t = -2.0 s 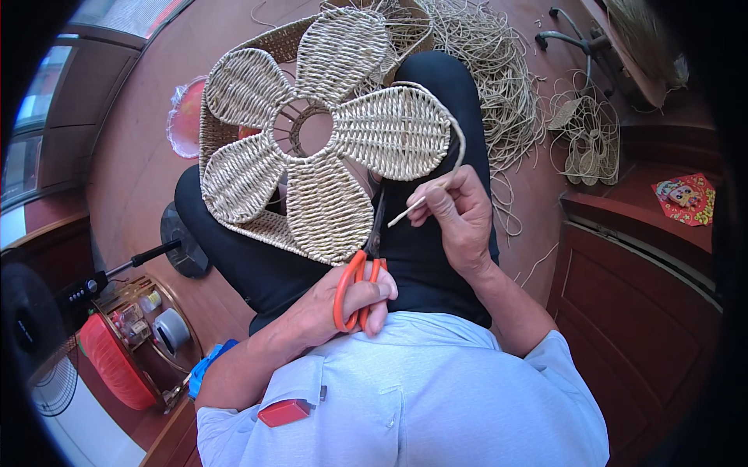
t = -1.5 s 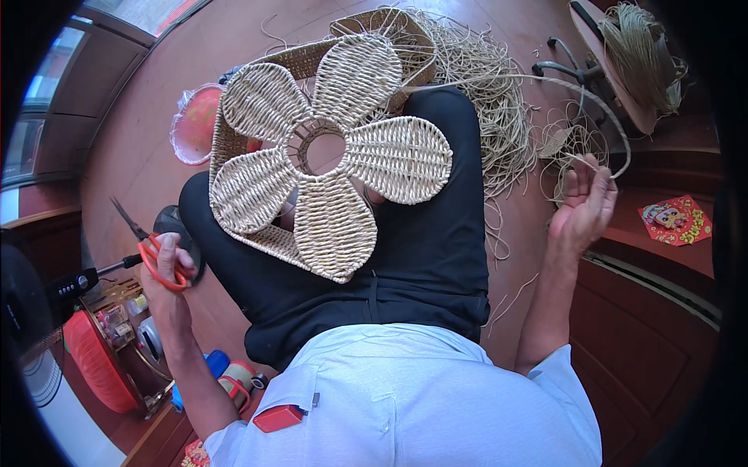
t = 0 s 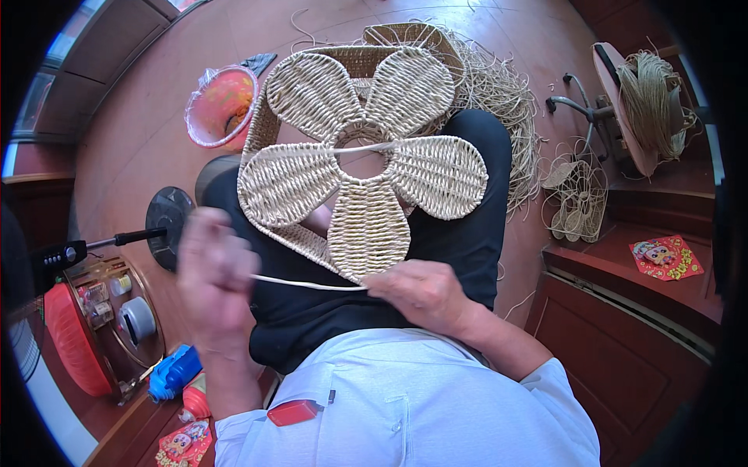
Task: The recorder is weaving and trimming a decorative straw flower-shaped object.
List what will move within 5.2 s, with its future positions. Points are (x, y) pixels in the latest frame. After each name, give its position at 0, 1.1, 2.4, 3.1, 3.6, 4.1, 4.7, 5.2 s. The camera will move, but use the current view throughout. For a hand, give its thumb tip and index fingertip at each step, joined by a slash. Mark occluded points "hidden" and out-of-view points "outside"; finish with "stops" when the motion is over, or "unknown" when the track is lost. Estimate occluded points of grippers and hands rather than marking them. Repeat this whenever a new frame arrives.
large woven straw flower basket: (356, 158) (355, 119) (300, 188) (356, 119) (359, 126) (334, 145) (330, 161) (324, 173)
short straw cord offcut: (302, 284) (233, 265) hidden hidden hidden hidden hidden hidden
left hand: (189, 230)/(212, 222) (224, 246)/(231, 242) (209, 194)/(184, 171) (311, 18)/(319, 3) (267, 13)/(278, 5) (219, 148)/(239, 121) (209, 131)/(217, 116) (213, 164)/(224, 155)
right hand: (380, 290)/(375, 279) (454, 111)/(416, 100) (402, 215)/(359, 197) (430, 195)/(487, 125) (498, 137)/(527, 93) (450, 136)/(458, 103) (419, 115)/(427, 108) (407, 104)/(411, 101)

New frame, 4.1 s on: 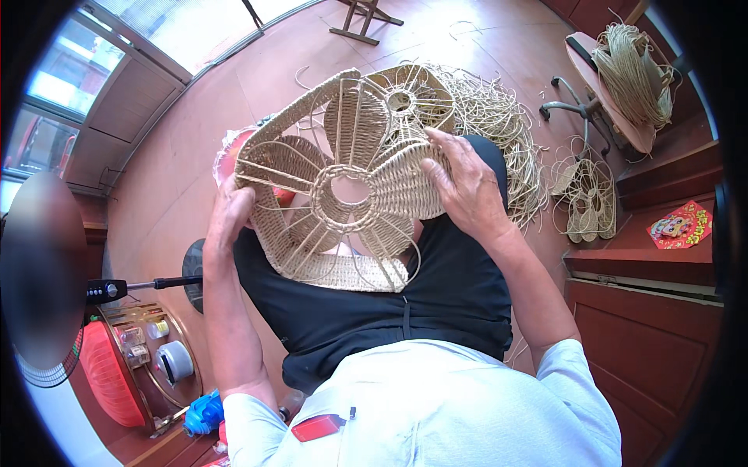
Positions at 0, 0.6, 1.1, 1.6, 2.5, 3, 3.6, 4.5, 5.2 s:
large woven straw flower basket: (341, 187) (339, 202) (334, 214) (340, 193) (347, 210) (341, 211) (329, 210) (327, 208) (344, 212)
partly woven straw flower basket: (407, 103) (407, 103) (407, 103) (407, 103) (402, 99) (406, 63) (582, 136) (601, 185) (599, 191)
left hand: (247, 197)/(262, 175) (237, 183)/(242, 171) (243, 211)/(251, 203) (235, 211)/(241, 201) (231, 225)/(236, 223) (229, 226)/(236, 225) (224, 222)/(230, 219) (222, 218)/(228, 215) (220, 219)/(235, 224)
right hand: (430, 161)/(433, 132) (403, 149)/(411, 142) (392, 142)/(397, 139) (445, 94)/(439, 98) (436, 134)/(440, 145) (448, 111)/(441, 116) (571, 177)/(561, 172) (590, 208)/(571, 201) (465, 120)/(467, 104)

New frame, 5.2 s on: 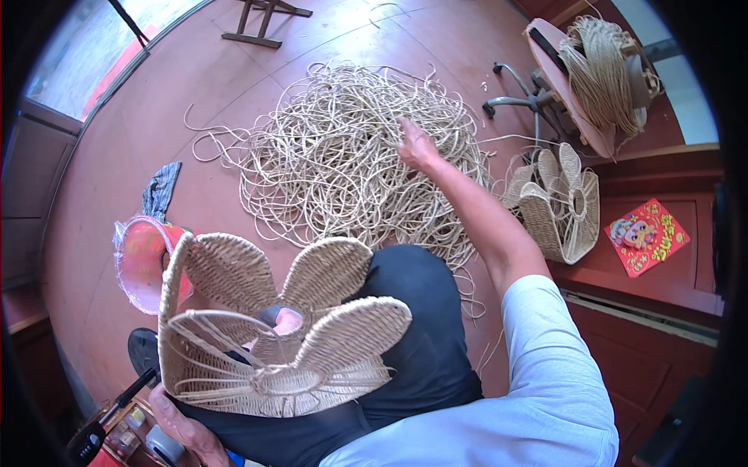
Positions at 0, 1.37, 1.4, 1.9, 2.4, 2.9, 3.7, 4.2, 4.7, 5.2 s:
large woven straw flower basket: (278, 327) (252, 314) (250, 312) (247, 304) (242, 308) (249, 324) (255, 318) (253, 307) (247, 300) (249, 314)
loose straw cord: (400, 126) (597, 215) (598, 217) (610, 188) (498, 276) (487, 226) (501, 171) (528, 185) (635, 210) (584, 262)
left hand: (156, 398)/(170, 383) (146, 379)/(149, 365) (147, 377)/(151, 363) (147, 371)/(151, 359) (146, 375)/(148, 363) (148, 388)/(159, 382) (153, 383)/(160, 372) (152, 374)/(158, 365) (149, 368)/(151, 357) (152, 379)/(162, 378)
right hand: (400, 143)/(401, 119) (668, 245)/(664, 239) (668, 250)/(666, 244) (619, 197)/(614, 196) (436, 242)/(438, 242) (412, 175)/(421, 159) (498, 162)/(505, 174) (542, 193)/(546, 196) (652, 213)/(654, 214) (448, 231)/(447, 217)

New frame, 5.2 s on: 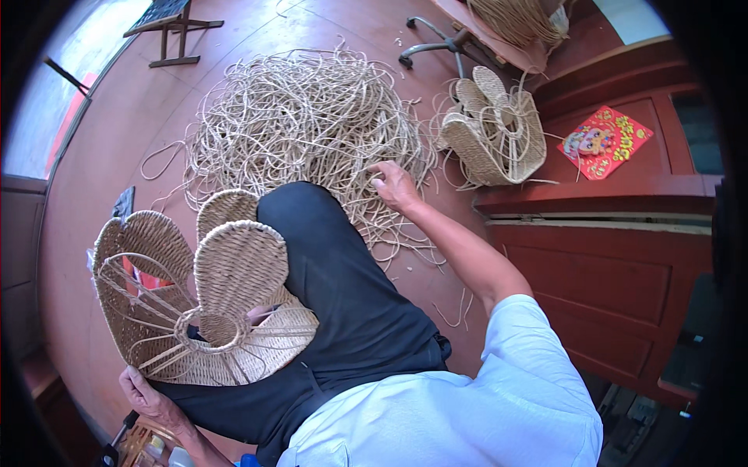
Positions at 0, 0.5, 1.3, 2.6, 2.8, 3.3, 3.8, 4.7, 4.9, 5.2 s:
large woven straw flower basket: (201, 298) (218, 310) (212, 289) (201, 303) stops
long straw cord: hidden (300, 142) (357, 44) (239, 304) (232, 305) (202, 306) (148, 336) (234, 325) (270, 342) (298, 416)
left hand: (128, 370)/(139, 371) (133, 380)/(146, 383) (128, 370)/(134, 363) (147, 381)/(172, 380) (139, 408)/(162, 408) (115, 455)/(130, 458) unknown
right hand: (376, 180)/(372, 167) (292, 139)/(301, 132) (394, 50)/(375, 62) (273, 214)/(285, 202) (272, 176)/(291, 164) outside/(367, 6) (307, 32)/(328, 36) (371, 26)/(379, 27) (329, 162)/(332, 146) (291, 280)/(271, 254)

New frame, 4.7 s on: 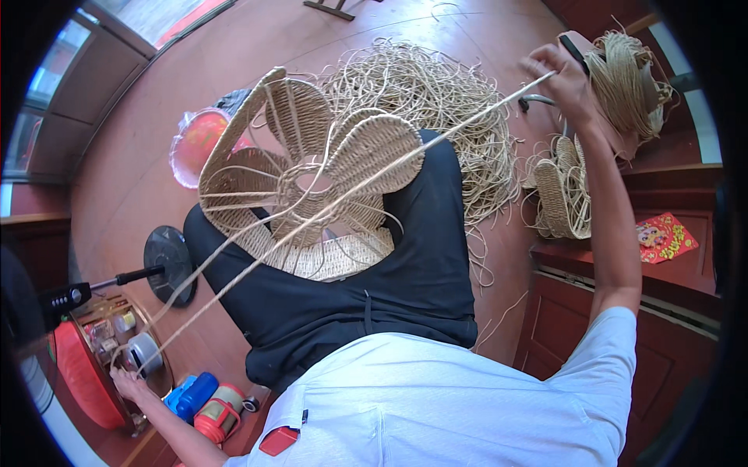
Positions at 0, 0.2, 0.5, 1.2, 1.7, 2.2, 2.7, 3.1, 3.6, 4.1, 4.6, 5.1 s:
long straw cord: (321, 215) (322, 263) (346, 310) (265, 244) (299, 244) (269, 147) (284, 135) (313, 139) (327, 124) (324, 135) (317, 138) (314, 140)
left hand: (110, 366)/(116, 366) (145, 397)/(149, 401) (146, 326)/(145, 318) (166, 276)/(176, 276) (263, 249)/(265, 219) (247, 164)/(246, 150) (273, 144)/(270, 136) (295, 151)/(295, 135) (325, 137)/(321, 132) (311, 147)/(309, 144) (307, 142)/(298, 138) (305, 144)/(297, 149)
right hand: (524, 59)/(528, 62) (471, 127)/(475, 120) (435, 170)/(419, 153) (372, 228)/(378, 218) (328, 241)/(336, 233) (300, 140)/(298, 121) (301, 136)/(310, 134) (328, 138)/(333, 136) (338, 117)/(347, 106) (344, 133)/(348, 127) (327, 147)/(330, 142) (327, 153)/(329, 150)

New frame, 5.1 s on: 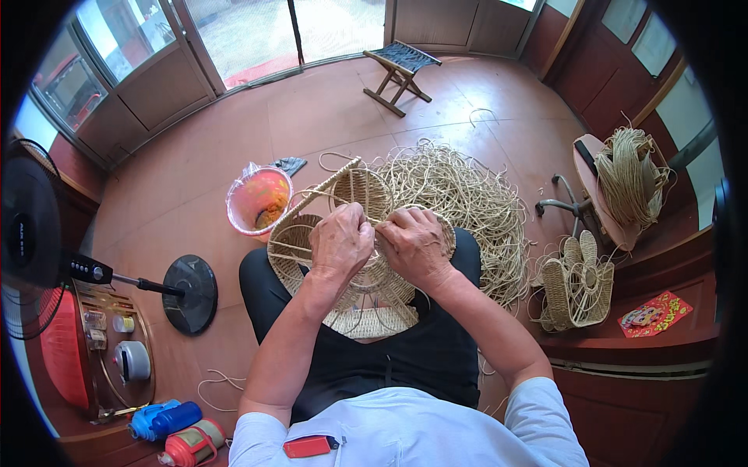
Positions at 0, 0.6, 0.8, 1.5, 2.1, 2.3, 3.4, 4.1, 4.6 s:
long straw cord: (374, 222) (370, 221) (370, 222) (372, 220) (367, 223) (366, 226) (348, 217) (325, 250) (313, 248)
left hand: (365, 223)/(357, 226) (361, 228)/(363, 219) (360, 229)/(364, 221) (361, 230)/(366, 222) (363, 229)/(364, 224) (363, 234)/(360, 230) (295, 213)/(299, 205) (286, 264)/(285, 260) (284, 257)/(282, 252)
right hand: (383, 235)/(385, 233) (378, 233)/(379, 233) (378, 234)/(378, 233) (383, 231)/(384, 232) (379, 229)/(378, 230) (379, 234)/(378, 233) (385, 248)/(386, 244) (378, 250)/(369, 239) (342, 243)/(353, 238)

